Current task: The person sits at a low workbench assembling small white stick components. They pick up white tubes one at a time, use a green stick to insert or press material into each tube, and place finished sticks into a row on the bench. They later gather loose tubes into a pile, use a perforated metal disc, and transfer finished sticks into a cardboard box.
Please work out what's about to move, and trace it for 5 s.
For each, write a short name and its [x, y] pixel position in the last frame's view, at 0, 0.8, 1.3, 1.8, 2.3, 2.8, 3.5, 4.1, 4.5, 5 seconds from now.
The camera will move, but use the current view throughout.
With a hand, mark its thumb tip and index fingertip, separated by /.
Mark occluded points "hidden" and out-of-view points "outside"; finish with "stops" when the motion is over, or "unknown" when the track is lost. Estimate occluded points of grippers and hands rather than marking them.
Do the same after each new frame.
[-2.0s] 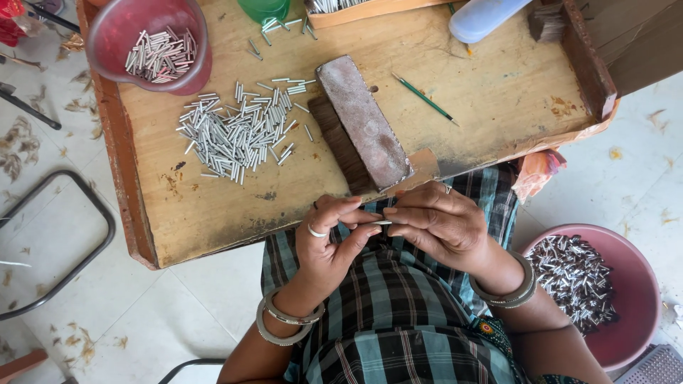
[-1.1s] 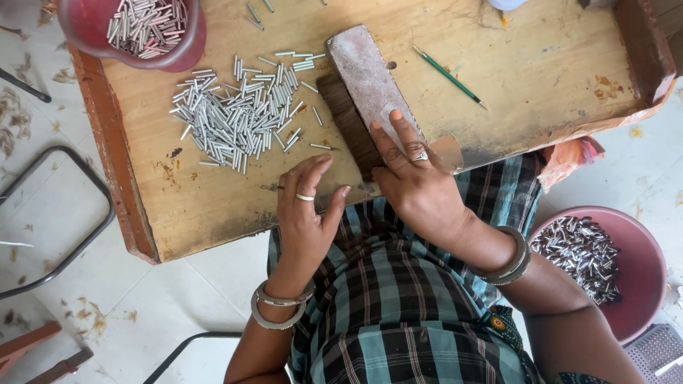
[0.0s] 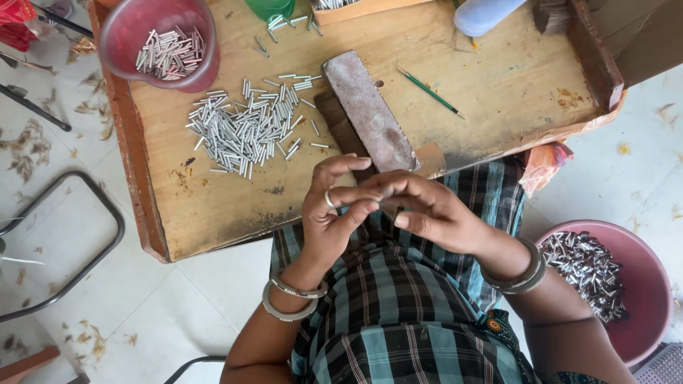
small white metal tube: hidden hidden [343, 182] [376, 209] [377, 219] [387, 228] [302, 170] stops
tuft of brown bristles: [390, 209] [370, 198] [388, 183] [391, 208] hidden hidden hidden hidden hidden hidden
tuft of brown bristles: hidden hidden hidden hidden hidden hidden hidden [365, 183] [376, 200] [370, 210]
left hand: [376, 206]/[375, 196] [297, 151]/[290, 149] [339, 181]/[346, 174] [375, 217]/[375, 204] [379, 223]/[369, 205] [379, 234]/[361, 202] [335, 188]/[323, 165] [364, 180]/[347, 129] [383, 213]/[383, 177] [362, 204]/[372, 205]
right hand: [391, 224]/[384, 205] [379, 191]/[384, 185] [386, 191]/[386, 188] [392, 210]/[396, 205] [399, 230]/[397, 212] [402, 239]/[401, 221] [374, 183]/[373, 171] [373, 179]/[370, 162] [396, 200]/[391, 188] [369, 218]/[371, 200]

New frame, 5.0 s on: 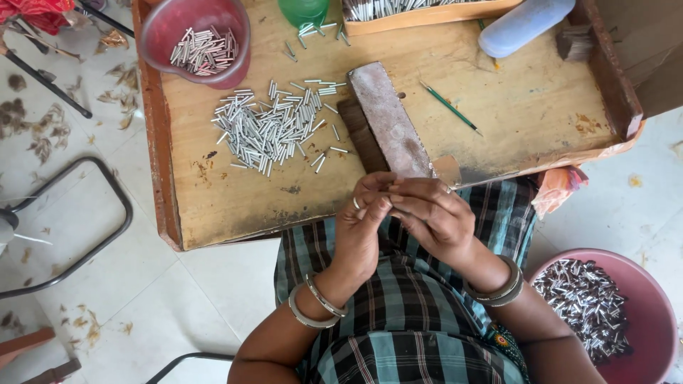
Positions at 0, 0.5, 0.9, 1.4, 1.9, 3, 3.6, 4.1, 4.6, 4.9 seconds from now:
small white metal tube: hidden hidden [397, 200] [404, 219] [403, 227] [336, 156] stops
tuft of brown bristles: [393, 209] [405, 191] [415, 194] [412, 217] hidden hidden hidden hidden hidden hidden
tuft of brown bristles: hidden hidden hidden hidden hidden hidden hidden [397, 193] [407, 207] [404, 202]
left hand: [385, 203]/[395, 205] [315, 160]/[313, 154] [397, 204]/[401, 194] [400, 218]/[399, 204] [403, 232]/[393, 204] [363, 191]/[355, 151] [382, 184]/[372, 136] [399, 202]/[390, 150] [393, 204]/[399, 201] [395, 209]/[401, 210]
right hand: [390, 217]/[396, 198] [403, 193]/[407, 189] [414, 200]/[414, 198] [419, 223]/[420, 215] [420, 243]/[424, 221] [390, 190]/[393, 176] [394, 187]/[383, 159] [418, 198]/[421, 190] [403, 228]/[409, 192] [402, 211]/[409, 204]

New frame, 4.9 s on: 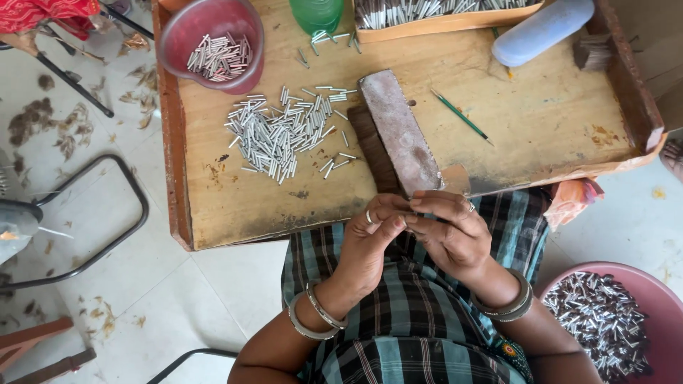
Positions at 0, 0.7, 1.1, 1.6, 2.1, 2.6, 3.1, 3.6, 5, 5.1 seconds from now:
small white metal tube: hidden [363, 182] [404, 214] [408, 229] [405, 235] [400, 221] [364, 193] [334, 170] stops
tuft of brown bristles: [408, 217] [419, 191] [426, 213] [419, 233] hidden hidden hidden hidden hidden hidden
left hand: [399, 223]/[405, 224] [359, 178]/[357, 174] [408, 222]/[410, 211] [403, 228]/[403, 220] [406, 238]/[396, 218] [402, 229]/[391, 203] [345, 194]/[343, 155] [389, 195]/[378, 146] [387, 202]/[388, 197] [339, 162]/[334, 155]
right hand: [406, 226]/[413, 219] [415, 197]/[418, 193] [426, 216]/[428, 213] [423, 233]/[424, 225] [426, 248]/[428, 230] [415, 226]/[417, 211] [394, 188]/[394, 180] [396, 196]/[389, 169] [401, 205]/[405, 200] [403, 202]/[407, 197]

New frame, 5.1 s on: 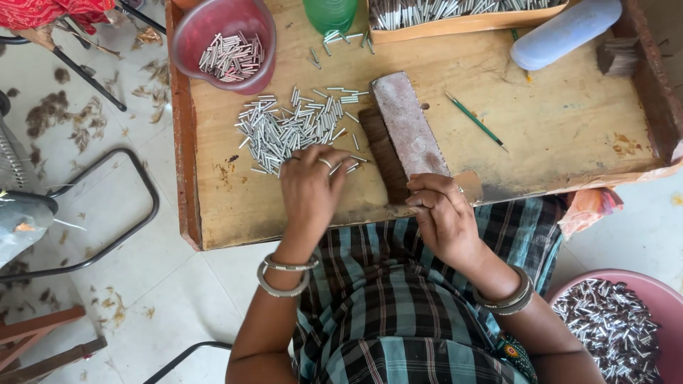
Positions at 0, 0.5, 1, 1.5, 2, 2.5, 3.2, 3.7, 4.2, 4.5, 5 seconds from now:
small white metal tube: hidden [399, 207] [403, 220] [403, 229] [411, 236] [392, 213] [343, 171] stops
tuft of brown bristles: [403, 208] [422, 203] [422, 222] hidden hidden hidden hidden hidden hidden hidden hidden
left hand: [348, 164]/[344, 157] [395, 206]/[398, 200] [404, 229]/[407, 214] [406, 233]/[401, 217] [407, 239]/[397, 214] [385, 219]/[375, 200] unknown
right hand: [410, 204]/[414, 200] [420, 210]/[420, 208] [423, 226]/[427, 220] [427, 245]/[426, 230] [424, 248]/[426, 231] [401, 218]/[399, 200] [359, 135]/[355, 120] [397, 200]/[394, 174] [403, 187]/[402, 179] [406, 187]/[398, 164] [412, 192]/[412, 184]

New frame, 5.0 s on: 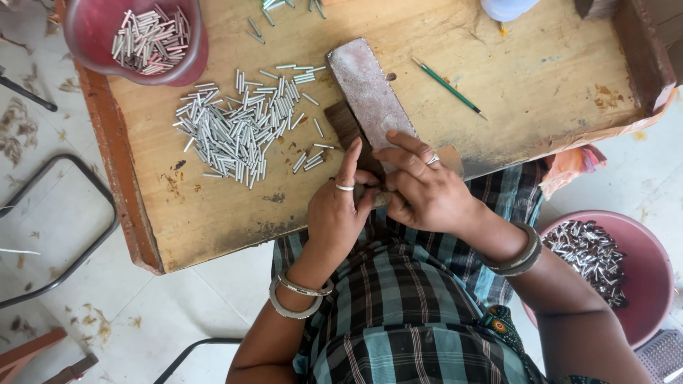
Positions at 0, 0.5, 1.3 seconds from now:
tuft of brown bristles: [381, 198] [398, 249] [389, 214]
left hand: [374, 191]/[355, 141] [391, 242]/[392, 231] [273, 155]/[266, 151]
right hand: [391, 191]/[391, 183] [402, 249]/[396, 237] [388, 213]/[392, 210]

